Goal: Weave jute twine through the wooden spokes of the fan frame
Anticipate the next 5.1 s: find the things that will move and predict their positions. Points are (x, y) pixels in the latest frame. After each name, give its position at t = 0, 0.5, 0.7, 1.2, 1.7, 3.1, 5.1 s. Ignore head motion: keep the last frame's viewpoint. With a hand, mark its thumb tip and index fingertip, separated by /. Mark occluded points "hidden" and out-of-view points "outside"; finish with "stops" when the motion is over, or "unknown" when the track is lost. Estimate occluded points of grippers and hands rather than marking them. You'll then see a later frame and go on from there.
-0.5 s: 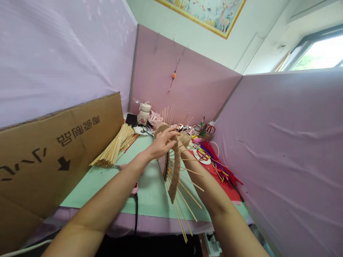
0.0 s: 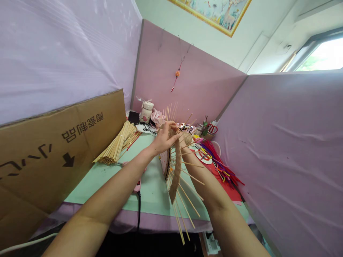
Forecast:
left hand: (178, 136)/(176, 125) (178, 134)/(177, 123) (178, 134)/(178, 123) (175, 130)/(178, 126) (174, 135)/(178, 130) (171, 138)/(179, 131) (179, 137)/(180, 133)

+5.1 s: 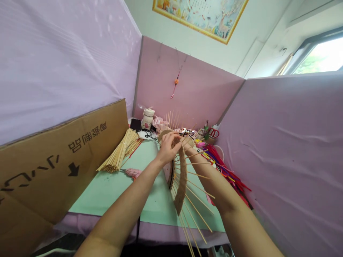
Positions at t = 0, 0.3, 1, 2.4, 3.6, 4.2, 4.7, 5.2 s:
fan frame with wooden spokes: (180, 168) (180, 169) (183, 164) (211, 197) (233, 188) (205, 195) stops
left hand: (180, 143)/(181, 139) (181, 144)/(182, 140) (174, 145)/(170, 136) (190, 170)/(186, 159) (222, 131)/(221, 139) (185, 147)/(189, 148) (184, 153)/(186, 144) (186, 154)/(191, 153)

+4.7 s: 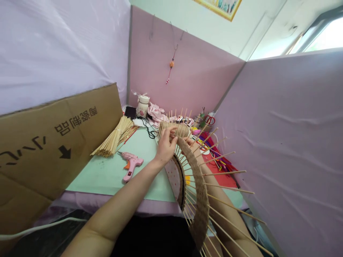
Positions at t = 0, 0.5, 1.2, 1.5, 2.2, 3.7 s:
left hand: (176, 138)/(178, 129) (177, 138)/(182, 137) (175, 136)/(179, 133) (176, 137)/(181, 134) (177, 138)/(180, 137) (175, 140)/(182, 136)
right hand: (179, 139)/(182, 143) (180, 134)/(185, 141) (179, 133)/(184, 140) (179, 133)/(183, 139) (183, 127)/(184, 130) (179, 133)/(180, 133)

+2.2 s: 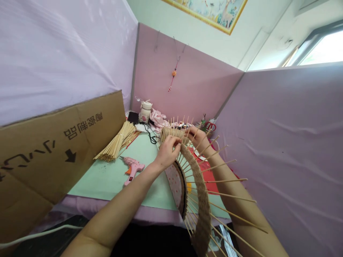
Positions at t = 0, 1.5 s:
right hand: (185, 134)/(185, 136) (181, 139)/(182, 139)

